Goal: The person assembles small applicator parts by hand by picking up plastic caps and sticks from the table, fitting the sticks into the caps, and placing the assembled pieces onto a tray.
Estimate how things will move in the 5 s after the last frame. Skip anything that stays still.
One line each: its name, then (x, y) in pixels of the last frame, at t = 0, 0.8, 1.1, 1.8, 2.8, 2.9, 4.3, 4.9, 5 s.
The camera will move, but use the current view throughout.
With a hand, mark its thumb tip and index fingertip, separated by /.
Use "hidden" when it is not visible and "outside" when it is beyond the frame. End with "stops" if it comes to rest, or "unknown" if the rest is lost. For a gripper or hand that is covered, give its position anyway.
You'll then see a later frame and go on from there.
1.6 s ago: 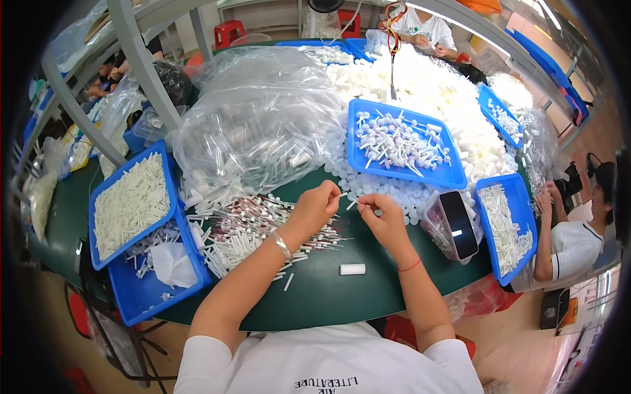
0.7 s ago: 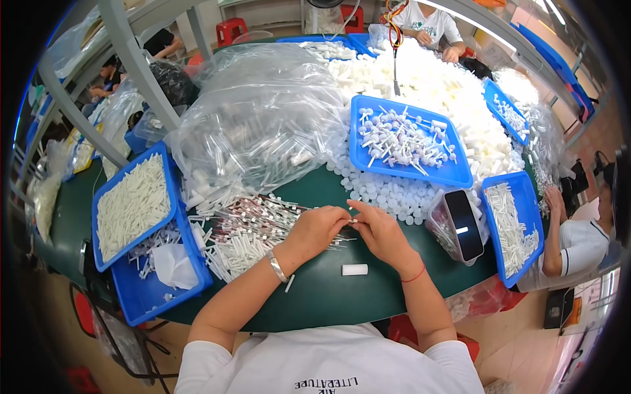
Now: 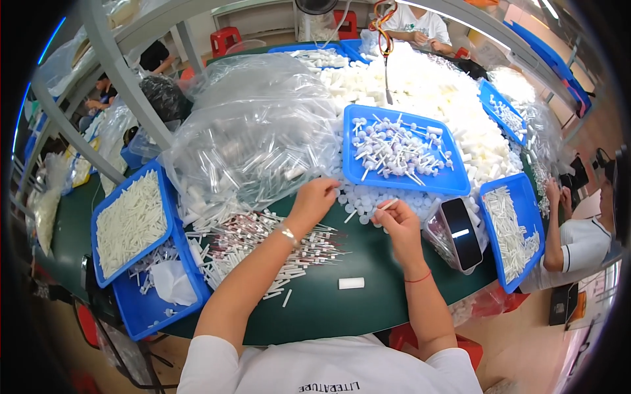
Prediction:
thin applicator pin: (378, 209) (364, 214) (363, 216) (357, 226) hidden hidden hidden hidden hidden
white plastic tube: (388, 204) (382, 215) (382, 218) (372, 225) hidden hidden hidden hidden hidden
round translucent cap: (337, 189) (344, 217) (345, 218) (351, 226) hidden hidden hidden hidden hidden
thin applicator pin: hidden hidden hidden hidden (327, 223) (326, 222) (324, 258) (327, 255) (331, 255)
white plastic tube: hidden hidden hidden hidden hidden hidden (312, 260) (322, 255) (332, 249)
left hand: (333, 194)/(336, 180) (337, 216)/(343, 209) (340, 218)/(345, 211) (346, 224)/(350, 222) (305, 279)/(305, 270) (305, 277)/(304, 270) (312, 263)/(314, 253) (319, 260)/(319, 255) (324, 259)/(323, 253)
right hand: (380, 212)/(378, 208) (370, 219)/(370, 212) (370, 221)/(370, 214) (362, 229)/(362, 223) (335, 217)/(335, 214) (334, 219)/(334, 217) (331, 260)/(332, 253) (333, 261)/(320, 243) (334, 259)/(323, 241)

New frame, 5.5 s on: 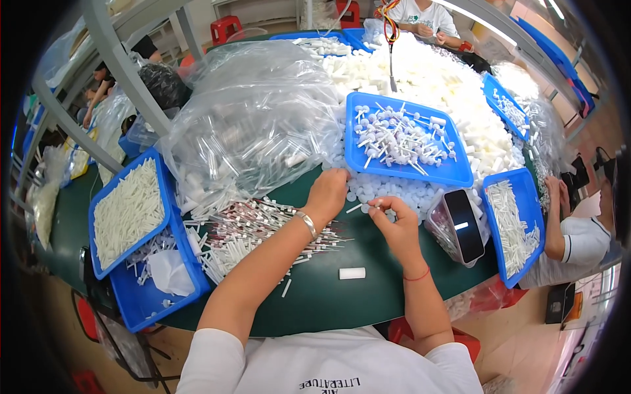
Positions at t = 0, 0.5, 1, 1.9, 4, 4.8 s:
thin applicator pin: (369, 204) (365, 204) (354, 211) (350, 222) hidden hidden
white plastic tube: (382, 206) (386, 206) (374, 217) (365, 220) hidden hidden
round translucent cap: hidden (341, 204) (338, 203) (343, 222) hidden hidden
left hand: (345, 186)/(347, 179) (344, 205)/(346, 195) (334, 205)/(337, 195) (339, 222)/(344, 218) (323, 256)/(326, 250) (324, 249)/(327, 245)
right hand: (371, 212)/(373, 206) (370, 209)/(367, 198) (360, 218)/(358, 211) (353, 224)/(353, 220) (343, 232)/(337, 227) (337, 238)/(335, 238)

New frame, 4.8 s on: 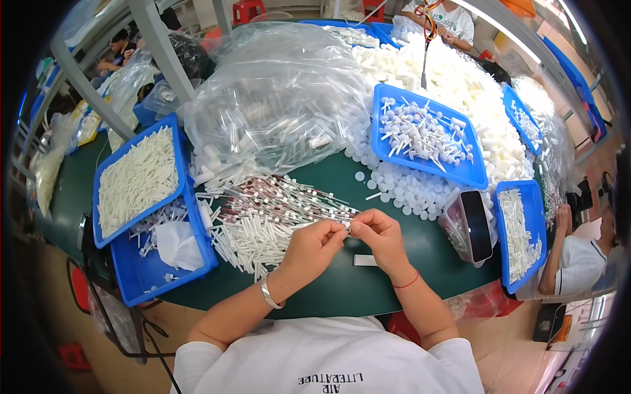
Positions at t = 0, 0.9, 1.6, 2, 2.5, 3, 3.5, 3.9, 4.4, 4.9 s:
thin applicator pin: (350, 225) (384, 196) (374, 202) (370, 203) (369, 210) hidden hidden hidden hidden hidden
white plastic tube: (345, 227) (389, 200) (390, 209) (390, 210) (385, 214) hidden hidden hidden hidden hidden
round translucent cap: hidden (359, 177) (355, 192) (356, 199) (362, 209) hidden hidden hidden hidden hidden
thin applicator pin: hidden hidden hidden hidden hidden hidden (304, 181) (326, 186) (369, 207) (349, 229)
left hand: (343, 233)/(345, 229) (361, 184)/(361, 172) (352, 194)/(356, 184) (353, 202)/(357, 190) (360, 212)/(363, 203) (357, 245)/(362, 216) (306, 254)/(308, 247) (309, 265)/(309, 257) (316, 255)/(318, 248) (328, 234)/(333, 230)
right hand: (355, 224)/(353, 223) (389, 198)/(385, 197) (380, 205)/(379, 201) (379, 206)/(378, 204) (372, 212)/(373, 208) (404, 185)/(404, 179) (308, 182)/(310, 181) (333, 189)/(334, 187) (374, 214)/(371, 213) (357, 235)/(356, 230)

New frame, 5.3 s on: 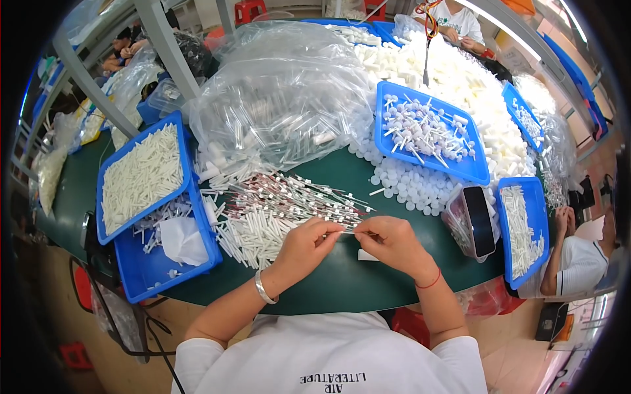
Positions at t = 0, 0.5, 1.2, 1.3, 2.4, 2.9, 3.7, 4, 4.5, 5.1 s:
thin applicator pin: (351, 232) (356, 233) (374, 212) (389, 204) (414, 192) (396, 197) (391, 199) (391, 201) (385, 208) hidden
white plastic tube: (338, 232) (349, 233) (367, 210) (383, 200) (425, 194) (416, 204) (411, 206) (412, 206) (400, 210) (427, 183)
round translucent cap: hidden hidden hidden hidden (379, 187) (375, 192) (374, 197) (373, 196) (377, 209) (412, 184)
left hand: (336, 234)/(340, 226) (344, 238)/(346, 232) (361, 211)/(360, 194) (362, 208)/(364, 189) (374, 188)/(377, 179) (369, 193)/(376, 186) (369, 199)/(374, 190) (368, 198)/(372, 190) (374, 212)/(376, 204) (379, 229)/(376, 201)
right hand: (359, 235)/(358, 226) (360, 242)/(351, 216) (381, 216)/(384, 210) (387, 209)/(388, 204) (412, 195)/(412, 188) (404, 205)/(406, 195) (399, 207)/(400, 198) (397, 210)/(399, 201) (386, 214)/(385, 210) (413, 182)/(414, 175)

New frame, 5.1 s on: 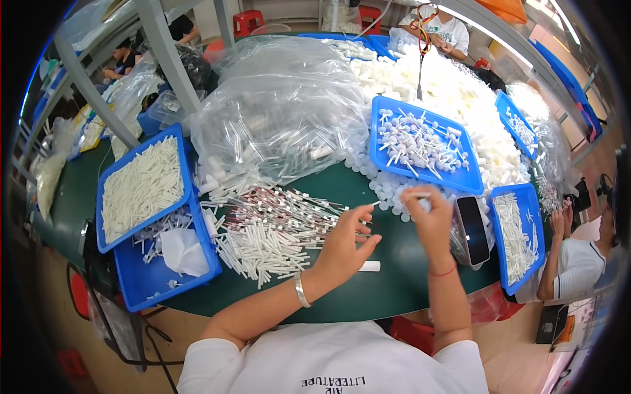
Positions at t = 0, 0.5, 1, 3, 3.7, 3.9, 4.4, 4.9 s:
thin applicator pin: hidden (347, 210) (355, 202) (388, 201) (378, 213) (375, 217) (366, 226) (367, 230)
white plastic tube: hidden hidden hidden (395, 212) (405, 205) (399, 213) (383, 235) (386, 238)
round translucent cap: hidden hidden hidden hidden (366, 220) (357, 239) (350, 225) (349, 225)
left hand: (375, 240)/(372, 214) (330, 259)/(330, 255) (313, 258)/(316, 251) (371, 204)/(374, 200) (364, 219)/(367, 211) (354, 233)/(359, 228) (341, 224)/(349, 214) (342, 226)/(348, 215)
right hand: (407, 195)/(409, 188) (355, 207)/(356, 206) (367, 205)/(368, 204) (404, 209)/(401, 208) (413, 203)/(408, 198) (486, 158)/(479, 154) (377, 235)/(373, 229) (375, 237)/(374, 230)

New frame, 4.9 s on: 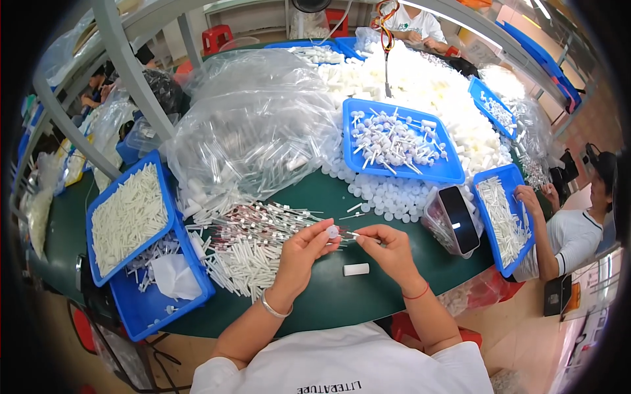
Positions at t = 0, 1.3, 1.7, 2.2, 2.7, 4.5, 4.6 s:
thin applicator pin: (351, 233) (352, 249) hidden hidden hidden hidden hidden
round translucent cap: (332, 231) (348, 250) hidden hidden hidden hidden hidden
thin applicator pin: (352, 217) (352, 217) (352, 217) (358, 217) (378, 216) (403, 203) (407, 202)
left hand: (325, 233)/(331, 222) (348, 260)/(345, 243) (320, 239)/(317, 223) (350, 205)/(346, 203) (355, 210)/(353, 208) (365, 220)/(368, 208) (367, 220)/(369, 208)
right hand: (360, 239)/(358, 233) (355, 250)/(356, 249) (379, 181)/(380, 177) (367, 222)/(368, 219) (386, 222)/(385, 216) (398, 210)/(400, 209) (401, 207)/(402, 206)

